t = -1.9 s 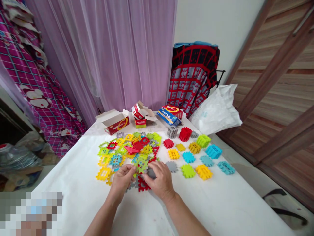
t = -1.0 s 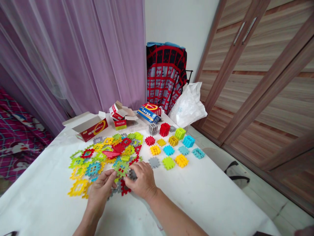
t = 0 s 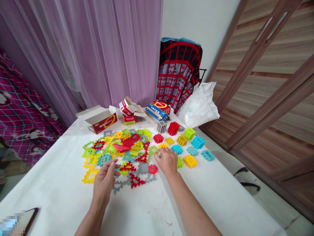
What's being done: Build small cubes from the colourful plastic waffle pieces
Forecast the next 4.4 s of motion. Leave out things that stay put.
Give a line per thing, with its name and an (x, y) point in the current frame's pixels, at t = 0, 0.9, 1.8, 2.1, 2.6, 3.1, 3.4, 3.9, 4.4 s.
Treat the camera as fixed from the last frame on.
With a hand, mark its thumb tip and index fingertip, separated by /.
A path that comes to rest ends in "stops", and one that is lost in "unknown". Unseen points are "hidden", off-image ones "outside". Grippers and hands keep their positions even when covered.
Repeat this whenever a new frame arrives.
second lime green waffle frame piece: hidden (143, 157) (143, 158) (135, 163) (130, 167) (130, 166) (154, 150) stops
left hand: (116, 161)/(117, 161) (116, 161)/(117, 161) (120, 163)/(120, 163) (128, 165)/(127, 165) (124, 164)/(124, 168) (125, 164)/(125, 167) (120, 162)/(122, 163) stops
right hand: (156, 153)/(158, 153) (148, 160)/(147, 163) (145, 163)/(145, 165) (139, 169)/(138, 168) (136, 170)/(136, 162) (136, 170)/(138, 165) (157, 153)/(159, 152) stops

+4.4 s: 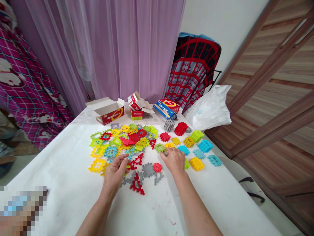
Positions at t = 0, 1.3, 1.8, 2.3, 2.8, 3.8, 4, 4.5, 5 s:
yellow waffle frame piece: (98, 152) (98, 152) (98, 152) (98, 152) (98, 152) (97, 154) (97, 153) (133, 165) (153, 163)
left hand: (130, 156)/(128, 156) (130, 157)/(128, 157) (130, 157)/(129, 157) (130, 157)/(129, 157) (124, 155)/(123, 154) (99, 156)/(93, 151) (98, 157)/(92, 152) (128, 162)/(125, 168) (150, 165)/(145, 166)
right hand: (163, 153)/(166, 152) (163, 156)/(160, 156) (167, 154)/(163, 153) (165, 155)/(161, 153) (163, 155)/(159, 154) (158, 164)/(151, 162) (159, 164)/(153, 162) (158, 164)/(151, 160) (160, 161)/(155, 160)

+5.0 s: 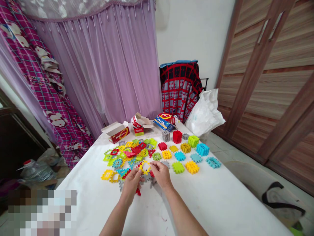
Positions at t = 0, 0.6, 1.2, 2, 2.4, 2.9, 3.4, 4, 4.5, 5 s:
yellow waffle frame piece: (145, 167) (146, 166) (153, 161) (192, 163) stops
left hand: (143, 169)/(142, 171) (144, 160)/(144, 165) (148, 162)/(148, 161) (121, 166)/(120, 164) stops
right hand: (151, 165)/(149, 166) (150, 174)/(150, 162) (157, 168)/(159, 161) (197, 170)/(200, 166) (197, 171)/(199, 166) (197, 172)/(199, 166) (197, 173)/(199, 165) (195, 173)/(200, 166) stops

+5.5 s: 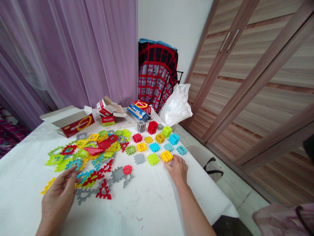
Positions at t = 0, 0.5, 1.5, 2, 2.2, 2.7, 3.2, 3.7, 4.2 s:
yellow waffle frame piece: (166, 155) (159, 148) (141, 144) stops
stack of yellow waffle pieces: (166, 157) (159, 150) (141, 146) stops
right hand: (167, 162)/(172, 157) (160, 156)/(164, 151) (143, 149)/(146, 148) (142, 149)/(147, 149) (142, 149)/(147, 149) (147, 149)/(150, 146) (161, 161)/(163, 158) (150, 165)/(157, 156) (151, 163)/(157, 154)

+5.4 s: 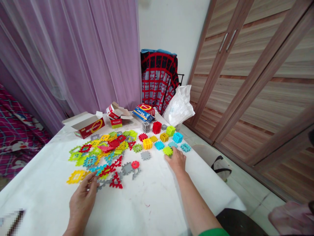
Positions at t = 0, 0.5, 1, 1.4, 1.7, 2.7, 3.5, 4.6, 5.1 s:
right hand: (167, 155)/(172, 148) (164, 159)/(162, 156) (144, 159)/(149, 155) (150, 162)/(151, 158) (164, 163)/(162, 158) (169, 160)/(167, 157) (168, 160)/(166, 158) (165, 157)/(163, 154) (165, 157)/(163, 153)

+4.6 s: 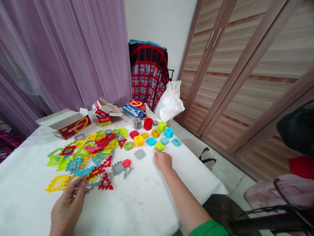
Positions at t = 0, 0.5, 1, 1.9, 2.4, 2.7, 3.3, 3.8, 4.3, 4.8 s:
left hand: (84, 183)/(84, 179) (85, 183)/(83, 179) (84, 183)/(83, 178) (85, 180)/(87, 176) (88, 178)/(90, 176) (88, 179)/(91, 177) (89, 178)/(93, 177) (68, 170)/(62, 165) (72, 173)/(70, 168) (70, 171)/(70, 172)
right hand: (156, 154)/(154, 150) (157, 153)/(155, 149) (149, 162)/(146, 162) (139, 165)/(136, 166) (129, 164)/(125, 164) (128, 166)/(124, 166) (124, 160)/(119, 160) stops

